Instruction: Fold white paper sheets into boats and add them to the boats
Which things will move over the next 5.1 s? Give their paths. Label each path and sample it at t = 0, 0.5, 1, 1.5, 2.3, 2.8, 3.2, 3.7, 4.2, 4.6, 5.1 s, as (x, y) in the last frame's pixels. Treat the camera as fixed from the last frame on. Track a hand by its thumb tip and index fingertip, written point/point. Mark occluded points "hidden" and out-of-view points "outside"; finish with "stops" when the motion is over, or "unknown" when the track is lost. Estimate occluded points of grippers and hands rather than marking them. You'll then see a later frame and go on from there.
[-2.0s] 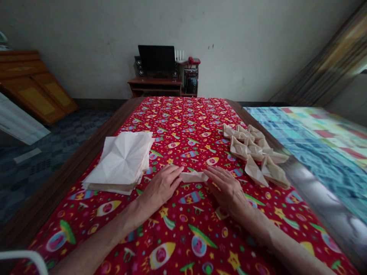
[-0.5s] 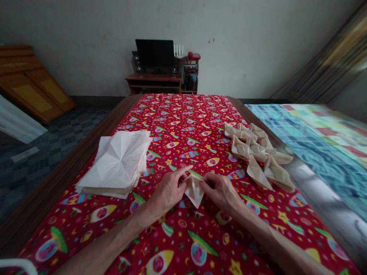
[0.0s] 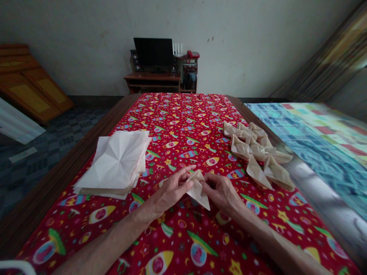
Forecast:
folded paper boat: (197, 190) (197, 189) (206, 187) (268, 158) (262, 164) (263, 164) (261, 154) (258, 150) stops
left hand: (195, 182)/(197, 167) (201, 180)/(196, 167) (203, 185)/(200, 168) (196, 184)/(200, 179) (194, 184)/(201, 184) (195, 185)/(201, 185) (195, 185)/(201, 185) (194, 185)/(201, 185) (194, 185)/(201, 186) (173, 180)/(185, 177) (119, 187)/(123, 172)
right hand: (200, 182)/(204, 192) (202, 190)/(197, 186) (212, 186)/(207, 187) (282, 164)/(278, 164) (274, 168)/(265, 173) (270, 171)/(265, 173) (264, 169)/(260, 176) (262, 171)/(259, 174) (261, 169)/(260, 173) (231, 191)/(232, 197) (215, 199)/(218, 206)

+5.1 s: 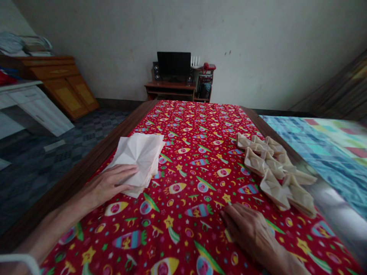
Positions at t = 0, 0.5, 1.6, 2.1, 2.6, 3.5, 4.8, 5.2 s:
creased white paper sheet: (135, 160) hidden (202, 197) (203, 201) (202, 188) (200, 186) (201, 184) (200, 182)
right hand: (225, 213)/(228, 221) (225, 213)/(229, 222) (229, 214)/(211, 205) (227, 216)/(214, 208) (222, 194)/(228, 207) (219, 186)/(223, 196) (219, 186)/(223, 195) (211, 208)/(205, 189)

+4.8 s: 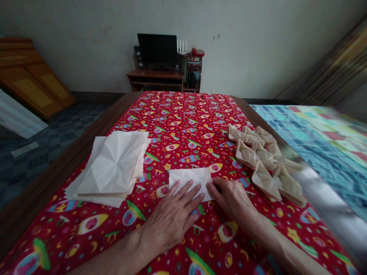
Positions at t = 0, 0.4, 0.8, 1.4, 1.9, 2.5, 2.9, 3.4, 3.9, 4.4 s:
creased white paper sheet: (191, 183) (190, 182) (191, 184) (191, 185) (194, 184) (194, 179) (185, 191) (185, 194) (185, 193) (184, 186)
left hand: (198, 216)/(206, 197) (198, 217)/(206, 198) (186, 221)/(196, 199) (172, 205)/(181, 195) (180, 210)/(187, 179) (175, 194)/(186, 184) (172, 192)/(183, 182) (167, 202)/(182, 198) (175, 206)/(177, 204) (171, 190)/(170, 165)
right hand: (210, 184)/(215, 192) (203, 209)/(195, 189) (207, 230)/(202, 195) (203, 214)/(193, 204) (191, 210)/(182, 200) (192, 203)/(183, 187) (189, 209)/(179, 197) (204, 204)/(196, 199) (206, 202)/(199, 206) (199, 189)/(207, 200)

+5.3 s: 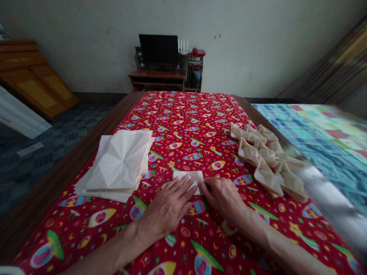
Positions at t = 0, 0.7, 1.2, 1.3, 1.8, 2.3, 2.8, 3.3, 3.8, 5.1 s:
creased white paper sheet: (189, 181) (187, 182) (188, 182) (188, 182) (188, 184) (192, 183) (202, 174) (196, 180) (197, 178) (197, 177)
left hand: (189, 203)/(198, 189) (188, 208)/(195, 187) (178, 209)/(188, 192) (174, 209)/(185, 193) (173, 194)/(180, 191) (187, 190)/(191, 166) (191, 181)/(201, 179) (191, 202)/(197, 197) (190, 191)/(187, 197) (188, 188)/(184, 194)
right hand: (202, 183)/(209, 194) (198, 212)/(193, 183) (199, 226)/(191, 194) (203, 225)/(194, 195) (209, 204)/(201, 197) (201, 191)/(206, 190) (212, 190)/(209, 191) (208, 203)/(201, 201) (208, 196)/(208, 200) (211, 207)/(201, 194)

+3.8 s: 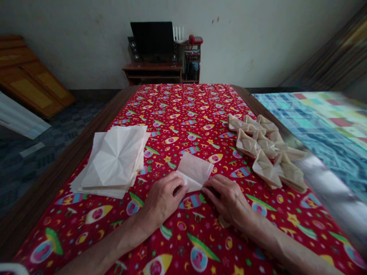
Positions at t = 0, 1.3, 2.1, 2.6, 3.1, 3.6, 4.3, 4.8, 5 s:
left hand: (186, 186)/(184, 192) (185, 183)/(181, 189) (191, 192)/(198, 185) (186, 206)/(195, 190) (176, 204)/(185, 194) (184, 198)/(191, 191) (181, 189)/(191, 183) (178, 193)/(189, 185) (178, 193)/(189, 185)
right hand: (205, 190)/(205, 194) (208, 201)/(198, 188) (205, 197)/(199, 193) (205, 199)/(202, 193) (207, 199)/(204, 195) (211, 166)/(210, 154) (217, 198)/(210, 183) (210, 200)/(196, 189) (210, 197)/(197, 188)

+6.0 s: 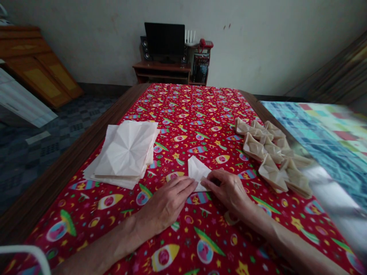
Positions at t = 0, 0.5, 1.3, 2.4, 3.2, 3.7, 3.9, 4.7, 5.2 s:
left hand: (184, 195)/(200, 185) (183, 198)/(199, 188) (190, 203)/(200, 190) (200, 186)/(196, 187) (196, 176)/(199, 162) (194, 165)/(189, 164) (188, 168)/(184, 169) (194, 171)/(193, 172) (185, 180)/(190, 177)
right hand: (204, 181)/(211, 187) (206, 181)/(211, 183) (213, 209)/(204, 195) (213, 195)/(213, 200) (219, 182)/(221, 183) (219, 186)/(222, 188) (219, 172)/(218, 175) (212, 172)/(213, 176) (218, 185)/(210, 180)

